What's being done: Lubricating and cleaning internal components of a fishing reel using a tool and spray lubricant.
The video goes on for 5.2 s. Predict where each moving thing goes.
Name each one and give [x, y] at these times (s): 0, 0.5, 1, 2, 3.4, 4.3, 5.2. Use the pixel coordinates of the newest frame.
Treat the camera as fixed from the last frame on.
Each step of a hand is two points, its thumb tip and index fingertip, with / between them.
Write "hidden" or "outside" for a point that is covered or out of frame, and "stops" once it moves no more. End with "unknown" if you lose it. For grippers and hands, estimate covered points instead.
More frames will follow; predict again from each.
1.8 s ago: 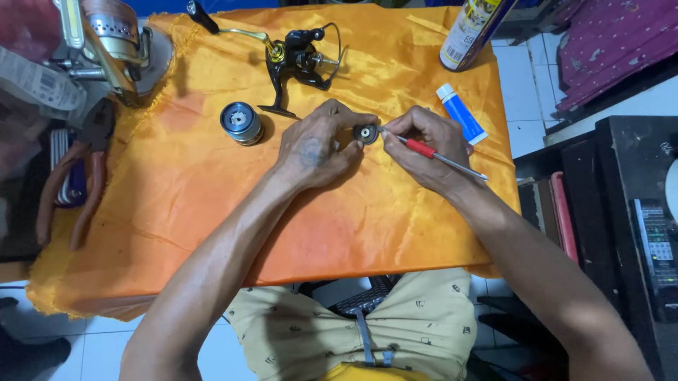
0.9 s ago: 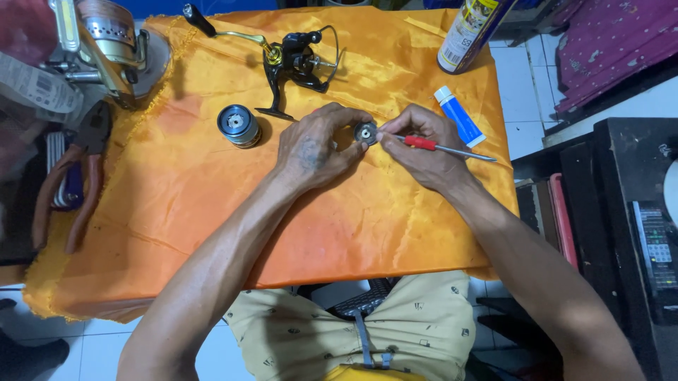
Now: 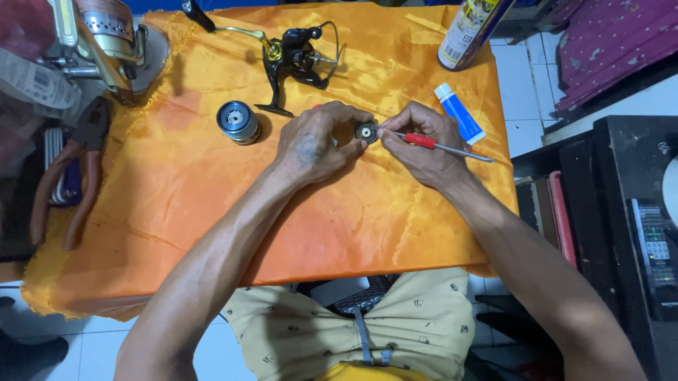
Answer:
pen with red grip: [435, 145] [432, 149] [432, 155] [433, 155] [436, 148] [429, 162] [426, 170]
right hand: [382, 137]/[389, 129] [382, 139]/[390, 133] [381, 144]/[393, 140] [382, 143]/[385, 137] [386, 144]/[393, 140] [379, 148]/[388, 146] [378, 155]/[387, 150]

